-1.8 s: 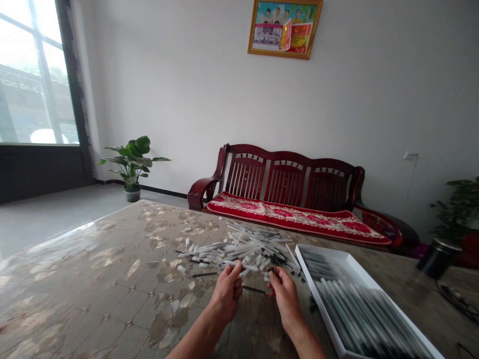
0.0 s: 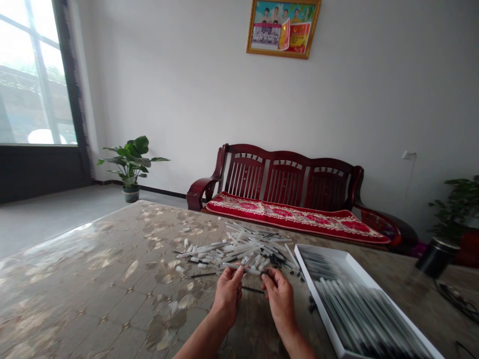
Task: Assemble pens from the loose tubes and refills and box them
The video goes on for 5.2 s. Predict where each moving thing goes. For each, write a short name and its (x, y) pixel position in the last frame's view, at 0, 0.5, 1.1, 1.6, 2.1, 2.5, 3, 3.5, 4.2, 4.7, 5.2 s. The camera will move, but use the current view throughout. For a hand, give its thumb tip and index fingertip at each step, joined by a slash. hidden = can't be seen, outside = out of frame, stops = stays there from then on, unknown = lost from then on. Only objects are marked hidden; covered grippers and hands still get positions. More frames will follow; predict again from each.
translucent pen tube: (251, 271) (251, 272) (252, 270) (251, 271) (251, 270) (251, 272) (251, 273) (250, 272) (245, 267) (226, 253) (239, 266)
left hand: (244, 264)/(242, 269) (248, 266)/(244, 270) (245, 264)/(241, 269) (246, 265)/(242, 269) (245, 265)/(241, 268) (247, 266)/(243, 269) (248, 267)/(242, 270) (248, 267)/(242, 270) (251, 267)/(246, 270) (233, 259)/(234, 264) (239, 271)/(243, 267)
right hand: (261, 272)/(261, 273) (264, 271)/(262, 285) (266, 274)/(261, 269) (260, 280)/(259, 273) (259, 283)/(260, 271) (265, 276)/(261, 278) (266, 274)/(263, 285) (265, 274)/(263, 285) (263, 270)/(261, 293) (271, 274)/(259, 262) (277, 279)/(265, 271)

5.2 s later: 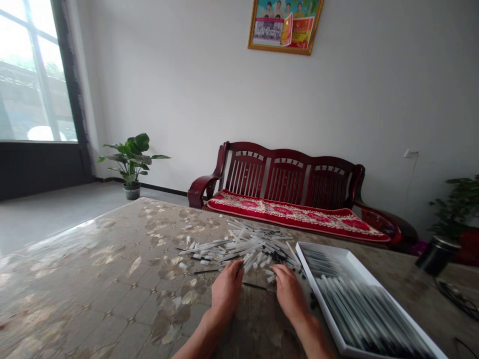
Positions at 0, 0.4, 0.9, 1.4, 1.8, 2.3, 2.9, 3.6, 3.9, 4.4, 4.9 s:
translucent pen tube: (241, 263) (248, 268) (260, 268) (262, 268) (261, 271) (262, 266) (285, 265) (375, 294) hidden hidden hidden
left hand: (242, 268)/(245, 264) (247, 275)/(252, 272) (249, 275)/(254, 271) (250, 275)/(255, 271) (251, 276)/(256, 274) (252, 272)/(256, 265) (249, 267)/(245, 258) (243, 265)/(238, 257) (241, 261)/(237, 255) (226, 253)/(228, 255) (226, 255)/(227, 254)
right hand: (279, 276)/(267, 268) (277, 281)/(271, 279) (279, 263)/(276, 262) (275, 265)/(277, 264) (267, 268)/(271, 267) (268, 265)/(268, 262) (287, 254)/(285, 261) (381, 301)/(383, 303) (378, 290)/(372, 291) (267, 261)/(259, 259) (252, 268)/(244, 270)

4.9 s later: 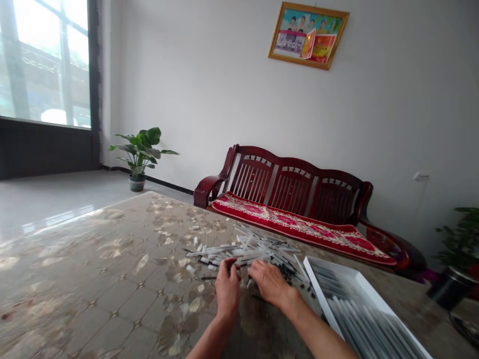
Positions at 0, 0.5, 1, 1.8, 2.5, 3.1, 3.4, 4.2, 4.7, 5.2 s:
translucent pen tube: (241, 263) (253, 270) (242, 271) (237, 269) (240, 269) (243, 272) (244, 273) (250, 278) (254, 279) (256, 280)
black pen refill: (260, 299) (260, 299) (260, 299) (264, 287) hidden hidden hidden hidden hidden hidden
left hand: (235, 262)/(236, 261) (254, 281)/(259, 274) (245, 261)/(245, 271) (240, 265)/(239, 268) (242, 266)/(242, 266) (251, 272)/(248, 274) (252, 273)/(249, 274) (258, 280)/(256, 278) (268, 281)/(260, 279) (269, 282)/(261, 281)
right hand: (260, 279)/(251, 279) (254, 273)/(249, 270) (281, 295)/(277, 295) (278, 296)/(274, 296) (296, 284)/(288, 280) (289, 291)/(286, 289) (293, 287)/(286, 284) (274, 282)/(273, 284) (276, 281)/(273, 291) (278, 281)/(274, 297)

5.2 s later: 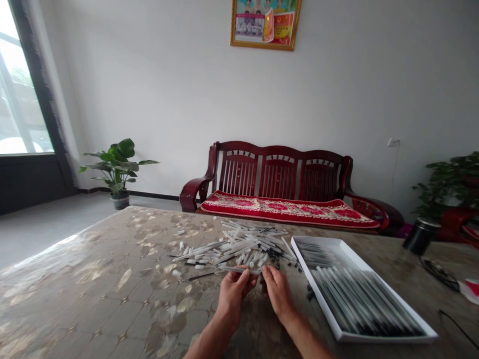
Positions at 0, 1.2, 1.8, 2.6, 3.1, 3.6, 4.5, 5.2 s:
translucent pen tube: (242, 269) (241, 271) (244, 266) (213, 262) (247, 265) (252, 266) stops
left hand: (252, 268)/(247, 269) (253, 271)/(248, 271) (255, 273)/(249, 270) (220, 271)/(222, 267) (234, 265)/(234, 255) (225, 259)/(223, 259) (238, 261)/(232, 264) (230, 256)/(230, 254)
right hand: (263, 265)/(262, 281) (259, 269)/(260, 284) (265, 265)/(264, 279) (269, 270)/(273, 272) (268, 270)/(268, 269) (266, 270)/(268, 272) (265, 272)/(263, 277) (263, 281)/(263, 284)

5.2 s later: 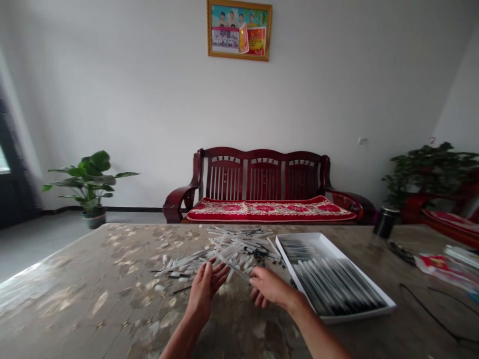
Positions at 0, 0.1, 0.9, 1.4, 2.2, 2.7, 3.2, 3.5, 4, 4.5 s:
translucent pen tube: (239, 271) (245, 267) (362, 277) hidden hidden hidden hidden hidden hidden hidden
translucent pen tube: hidden hidden hidden hidden hidden (218, 263) (226, 270) (222, 273) (221, 273) (227, 273)
left hand: (215, 263)/(215, 260) (214, 265)/(215, 262) (214, 269)/(215, 265) (189, 273)/(188, 268) (201, 271)/(202, 266) (217, 264)/(224, 270) (233, 268)/(231, 274) (230, 270)/(226, 271) (223, 270)/(220, 270) (232, 267)/(233, 272)
right hand: (248, 283)/(249, 286) (258, 276)/(257, 278) (377, 288)/(375, 297) (320, 273)/(316, 274) (228, 258)/(224, 258) (236, 257)/(224, 257) (259, 250)/(251, 242) (270, 255)/(265, 254) (263, 257)/(263, 256) (259, 266)/(258, 270)

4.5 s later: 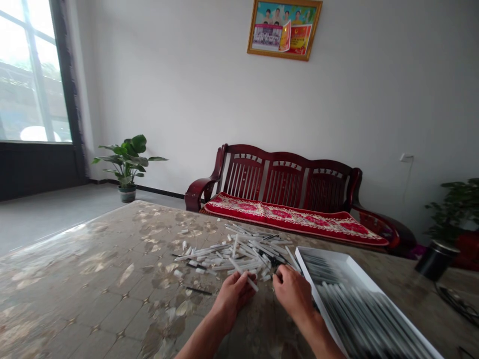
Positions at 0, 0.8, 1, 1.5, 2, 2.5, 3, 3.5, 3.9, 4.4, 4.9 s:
translucent pen tube: (244, 275) (249, 277) (234, 269) (232, 268) (232, 267) (239, 272) (243, 273) (245, 275) stops
black pen refill: (275, 269) (268, 279) (267, 270) (261, 271) hidden hidden hidden hidden hidden hidden hidden
left hand: (250, 270)/(250, 275) (255, 275)/(254, 278) (239, 267)/(238, 267) (239, 269)/(238, 268) (236, 267)/(236, 265) (244, 273)/(242, 270) (248, 274)/(245, 272) (250, 274)/(245, 272) (253, 275)/(247, 274) stops
right hand: (277, 275)/(276, 280) (283, 265)/(280, 273) (289, 265)/(285, 267) (279, 272)/(275, 270) (288, 280)/(282, 276) (282, 285)/(279, 285) (268, 279)/(265, 281) (268, 277)/(264, 282) (267, 279)/(263, 282) (267, 275)/(264, 292) (266, 277)/(264, 288)

